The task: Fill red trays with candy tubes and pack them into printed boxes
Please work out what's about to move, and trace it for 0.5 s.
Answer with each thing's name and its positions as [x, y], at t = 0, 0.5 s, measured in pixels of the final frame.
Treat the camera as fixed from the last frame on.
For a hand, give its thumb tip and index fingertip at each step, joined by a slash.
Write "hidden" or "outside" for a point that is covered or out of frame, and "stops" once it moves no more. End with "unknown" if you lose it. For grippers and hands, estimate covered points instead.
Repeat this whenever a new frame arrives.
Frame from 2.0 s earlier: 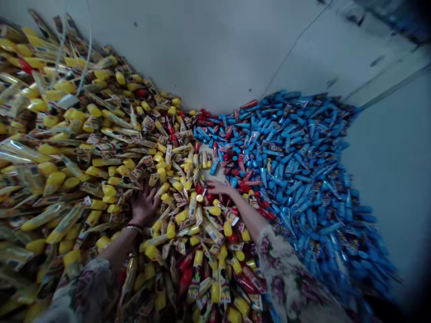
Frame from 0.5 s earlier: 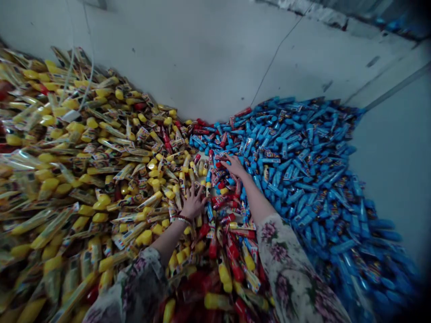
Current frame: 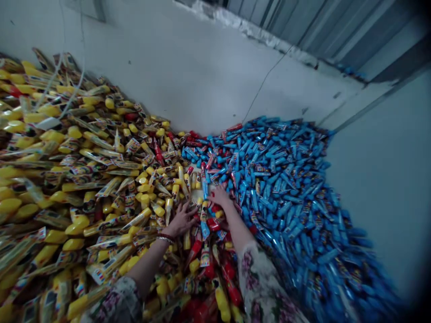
bunch of yellow and red candy tubes: [209, 235] outside
left hand: [199, 216]/[200, 207] outside/[186, 297]
right hand: [207, 197]/[210, 192] [193, 279]/[191, 264]

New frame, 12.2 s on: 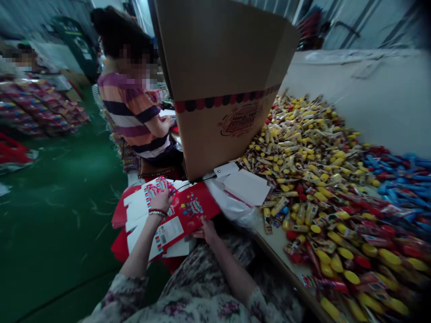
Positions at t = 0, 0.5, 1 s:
flat red printed box: [181, 218] [210, 225] [312, 266]
black cable: [172, 192] [173, 190] [171, 203]
left hand: [171, 197]/[169, 197] [171, 195]/[169, 195] [262, 217]/[267, 217]
right hand: [200, 214]/[198, 219] [240, 228]/[236, 232] [394, 272]/[358, 248]

